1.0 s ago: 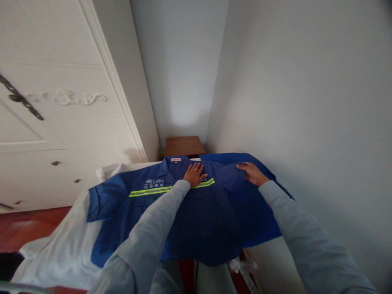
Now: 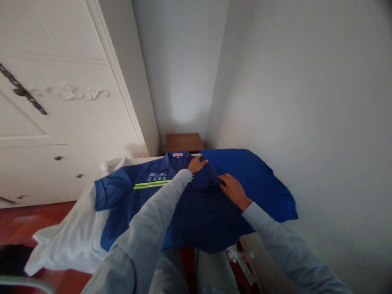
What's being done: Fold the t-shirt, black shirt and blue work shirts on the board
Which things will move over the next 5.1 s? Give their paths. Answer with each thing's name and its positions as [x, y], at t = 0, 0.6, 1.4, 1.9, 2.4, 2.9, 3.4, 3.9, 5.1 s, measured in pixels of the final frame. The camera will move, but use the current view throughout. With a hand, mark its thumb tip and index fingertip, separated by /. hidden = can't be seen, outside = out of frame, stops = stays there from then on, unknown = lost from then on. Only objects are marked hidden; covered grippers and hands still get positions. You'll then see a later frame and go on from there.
blue work shirt with a yellow reflective stripe: [179, 206] [179, 206] [180, 205] [182, 205] [178, 192] [176, 197] [180, 191] [177, 194] [173, 199]
left hand: [205, 160]/[202, 159] [209, 156]/[207, 158] [211, 162]/[212, 158] [215, 169]/[215, 162] [217, 199]/[219, 187] [218, 195]/[218, 196] [218, 194]/[215, 179] [216, 195]/[214, 183] [206, 192]/[206, 189]
right hand: [221, 183]/[216, 179] [222, 186]/[220, 185] [224, 193]/[218, 192] [221, 189]/[212, 184] [223, 178]/[218, 172] [217, 178]/[223, 181] [218, 180]/[220, 178] [224, 182]/[224, 181] [201, 177]/[199, 179]

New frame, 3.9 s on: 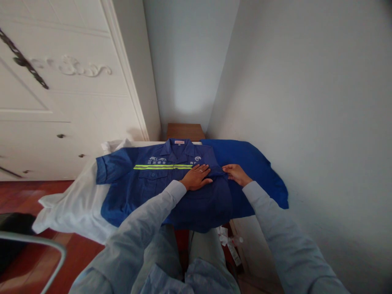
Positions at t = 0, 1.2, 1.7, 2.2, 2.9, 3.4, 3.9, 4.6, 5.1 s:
blue work shirt with a yellow reflective stripe: [175, 177] [170, 182] [172, 186] [173, 186] [174, 187] [173, 190] [172, 188] [166, 187] [167, 189]
left hand: [212, 181]/[211, 170] [203, 177]/[203, 175] [116, 160]/[108, 156] unknown
right hand: [221, 170]/[222, 169] [199, 164]/[197, 166] [199, 165]/[197, 164] [199, 165]/[197, 164] [199, 165]/[197, 164] [180, 162]/[177, 159] [145, 149]/[147, 147] [139, 156]/[137, 151] [137, 167]/[136, 159]

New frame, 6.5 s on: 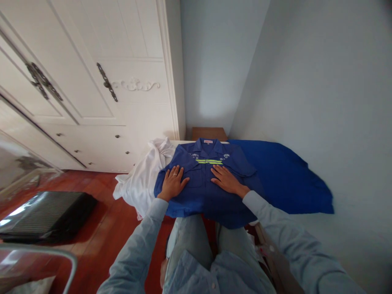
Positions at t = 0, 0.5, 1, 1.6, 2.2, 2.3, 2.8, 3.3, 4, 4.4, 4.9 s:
blue work shirt with a yellow reflective stripe: [206, 181] [203, 181] [199, 182] stops
left hand: [187, 179]/[183, 168] [165, 172]/[167, 163] [158, 169]/[160, 165] [162, 174]/[166, 171] [162, 171]/[165, 169] [162, 172]/[165, 169] [160, 172]/[165, 168] [162, 170]/[164, 169] [185, 174]/[181, 164] stops
right hand: [211, 180]/[210, 170] [197, 168]/[195, 162] [180, 165]/[179, 161] [175, 155]/[172, 158] [173, 158]/[173, 161] [172, 157]/[173, 160] [171, 155]/[172, 159] [170, 157]/[171, 160] [174, 153]/[172, 150] [173, 153]/[172, 149] [175, 158]/[175, 150]

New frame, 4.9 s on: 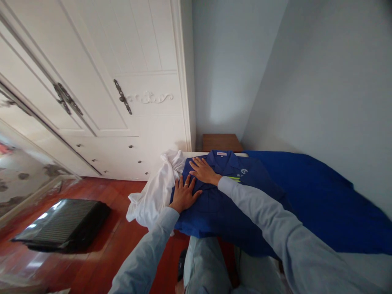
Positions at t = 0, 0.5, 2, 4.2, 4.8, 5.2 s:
blue work shirt with a yellow reflective stripe: [216, 198] [220, 198] [227, 199] hidden [224, 194] [223, 197]
left hand: [201, 191]/[194, 178] [200, 190]/[194, 177] [223, 181]/[219, 172] unknown
right hand: [190, 173]/[190, 163] [228, 202]/[227, 188] [295, 261]/[287, 248] unknown

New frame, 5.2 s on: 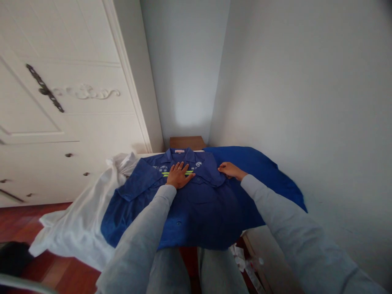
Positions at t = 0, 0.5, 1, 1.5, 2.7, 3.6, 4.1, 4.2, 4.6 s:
left hand: [194, 173]/[188, 164] [196, 177]/[198, 171] stops
right hand: [217, 169]/[218, 169] [212, 166]/[216, 168] [219, 171]/[224, 172] [221, 177]/[227, 178] [208, 159]/[213, 158] [213, 171]/[220, 168] [219, 178]/[223, 174] [219, 179]/[224, 174] [222, 181]/[228, 179]

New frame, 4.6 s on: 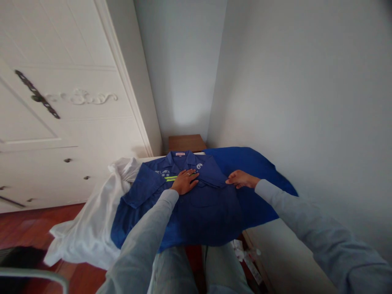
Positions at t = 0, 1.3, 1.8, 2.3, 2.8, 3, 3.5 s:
blue work shirt with a yellow reflective stripe: [181, 202] [182, 197] [183, 197] [185, 207] [185, 218] [185, 222] [188, 229]
left hand: [198, 181]/[199, 174] [136, 251]/[134, 247] [149, 258]/[144, 258] outside/[134, 293] outside outside outside
right hand: [224, 184]/[230, 182] [227, 239]/[230, 231] [232, 254]/[231, 246] [246, 269]/[245, 268] [261, 276]/[258, 258] [264, 277]/[260, 255] [272, 289]/[264, 271]

